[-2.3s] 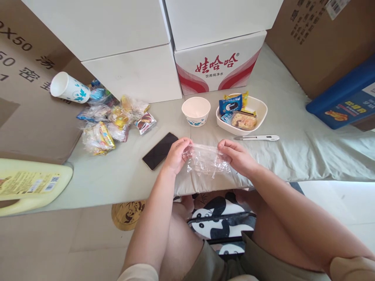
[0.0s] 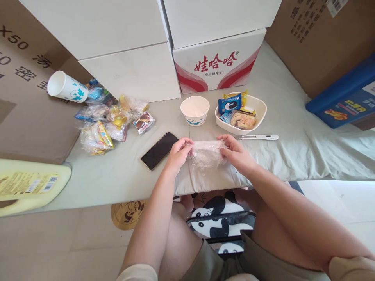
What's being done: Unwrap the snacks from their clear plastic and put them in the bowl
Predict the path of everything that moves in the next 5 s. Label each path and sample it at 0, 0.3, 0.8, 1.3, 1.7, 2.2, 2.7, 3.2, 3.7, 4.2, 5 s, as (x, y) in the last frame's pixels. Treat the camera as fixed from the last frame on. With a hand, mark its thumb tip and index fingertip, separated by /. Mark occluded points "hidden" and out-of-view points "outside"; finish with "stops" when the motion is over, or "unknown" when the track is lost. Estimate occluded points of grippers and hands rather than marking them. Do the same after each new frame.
clear plastic wrap: (207, 153) (205, 165) (207, 157) (204, 161) (206, 167) (205, 159) (210, 148) (208, 146) (209, 154) (209, 150) (210, 155)
left hand: (193, 145)/(192, 145) (196, 148)/(194, 142) (198, 144)/(197, 140) (207, 149)/(200, 150) (210, 153)/(204, 154) (206, 149)/(201, 147) (202, 146)/(202, 144) (204, 146)/(200, 144) (196, 142)/(197, 148) (202, 145)/(200, 149) (206, 153)/(204, 154)
right hand: (218, 151)/(216, 142) (211, 156)/(211, 158) (207, 159)/(210, 161) (206, 157)/(210, 164) (206, 156)/(208, 165) (206, 166)/(205, 157) (212, 149)/(213, 148) (214, 148)/(212, 144) (220, 143)/(220, 151) (213, 148)/(217, 139) (209, 153)/(211, 143)

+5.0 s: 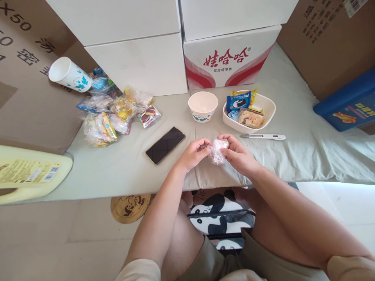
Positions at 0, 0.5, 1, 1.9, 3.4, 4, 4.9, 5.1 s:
clear plastic wrap: (218, 151) (219, 150) (216, 152) (218, 151) (203, 112) stops
left hand: (215, 148)/(212, 150) (213, 146)/(213, 147) (212, 152)/(218, 149) (216, 148)/(214, 152) (209, 156)/(202, 155) (204, 159)/(204, 161) (159, 120)/(160, 116) (157, 112)/(158, 108)
right hand: (218, 149)/(219, 139) (225, 145)/(224, 142) (215, 149)/(217, 143) (216, 149)/(220, 145) (193, 105)/(199, 110) (203, 153)/(209, 163) (206, 168)/(208, 176) (208, 168)/(212, 177)

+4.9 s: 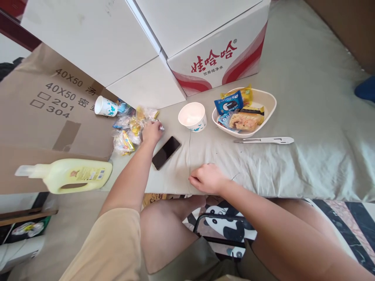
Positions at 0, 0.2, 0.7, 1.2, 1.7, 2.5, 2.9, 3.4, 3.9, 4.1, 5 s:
clear plastic wrap: (159, 127) (154, 124) (216, 172) (218, 161) (205, 157) (212, 154) (208, 149) (212, 165) (218, 154) (219, 154) (213, 165)
white chocolate pie packet: (159, 127) (154, 124) (212, 162) (215, 163) (203, 158) (210, 154) (206, 149) (207, 164) (214, 154) (214, 154) (220, 160)
white utility knife: (265, 140) (265, 140) (265, 140) (265, 140) (265, 140) (252, 156) (237, 159) (283, 171) stops
left hand: (161, 131)/(162, 127) (154, 126)/(156, 122) (205, 160)/(204, 151) (208, 151)/(216, 148) (202, 158)/(192, 141) (212, 163)/(198, 140) (209, 155)/(195, 138) (198, 150)/(199, 153) (199, 155)/(197, 146) (205, 161)/(203, 153) (206, 161)/(205, 160)
right hand: (191, 177)/(197, 183) (192, 178)/(200, 185) (229, 188)/(225, 164) (213, 158)/(218, 145) (210, 171)/(213, 153) (259, 165)/(256, 158) (248, 165)/(241, 157) (232, 175)/(226, 165) (239, 165)/(237, 146) (243, 163)/(236, 164) (224, 175)/(219, 158)

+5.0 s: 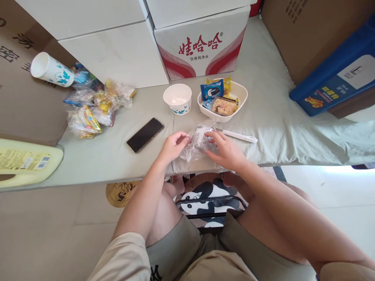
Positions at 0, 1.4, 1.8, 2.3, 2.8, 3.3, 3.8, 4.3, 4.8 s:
clear plastic wrap: (197, 143) (187, 142) (193, 143) (188, 143) (193, 154) (192, 144) (193, 144) (192, 145) (189, 144)
white chocolate pie packet: (203, 138) (203, 134) (230, 93) stops
left hand: (191, 138)/(189, 139) (173, 131)/(171, 132) (175, 131)/(172, 133) (170, 125)/(173, 133) (180, 139)/(180, 137) (164, 129)/(159, 119) (166, 129)/(159, 121) (167, 134)/(165, 130) (153, 122)/(154, 135)
right hand: (207, 151)/(202, 137) (198, 148)/(204, 124) (219, 112)/(238, 97) (199, 140)/(207, 117) (207, 129)/(208, 135) (220, 118)/(224, 121) (220, 124)/(228, 115) (217, 132)/(215, 127) (222, 122)/(224, 131)

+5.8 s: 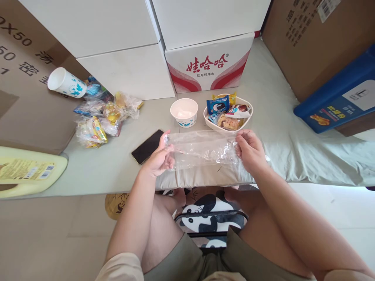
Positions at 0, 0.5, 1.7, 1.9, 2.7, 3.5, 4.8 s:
clear plastic wrap: (203, 148) (203, 151) (203, 164) (205, 167) (206, 166) (202, 183) (205, 160)
left hand: (176, 144)/(170, 132) (179, 148)/(177, 139) (175, 135)/(194, 142) (204, 151)/(202, 150) (185, 140)/(183, 147) (200, 158)/(199, 161) (195, 153)/(192, 147)
right hand: (235, 135)/(239, 136) (232, 136)/(235, 137) (200, 157)/(203, 160) (205, 153)/(207, 153) (221, 142)/(217, 152) (200, 164)/(206, 170) (218, 149)/(217, 137)

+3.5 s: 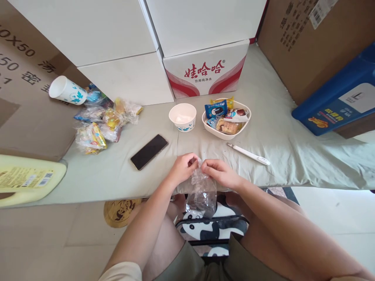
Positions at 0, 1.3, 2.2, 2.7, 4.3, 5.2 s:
clear plastic wrap: (202, 189) (204, 165) (203, 161) (205, 151) (170, 136) hidden
left hand: (200, 163)/(199, 166) (194, 158)/(191, 152) (180, 153)/(182, 155) (195, 153)/(190, 153) (175, 130)/(162, 134) (152, 112)/(144, 103)
right hand: (200, 169)/(206, 175) (217, 154)/(216, 141) (222, 152)/(219, 155) (212, 155)/(215, 153) (200, 170)/(197, 174) (205, 174)/(203, 179)

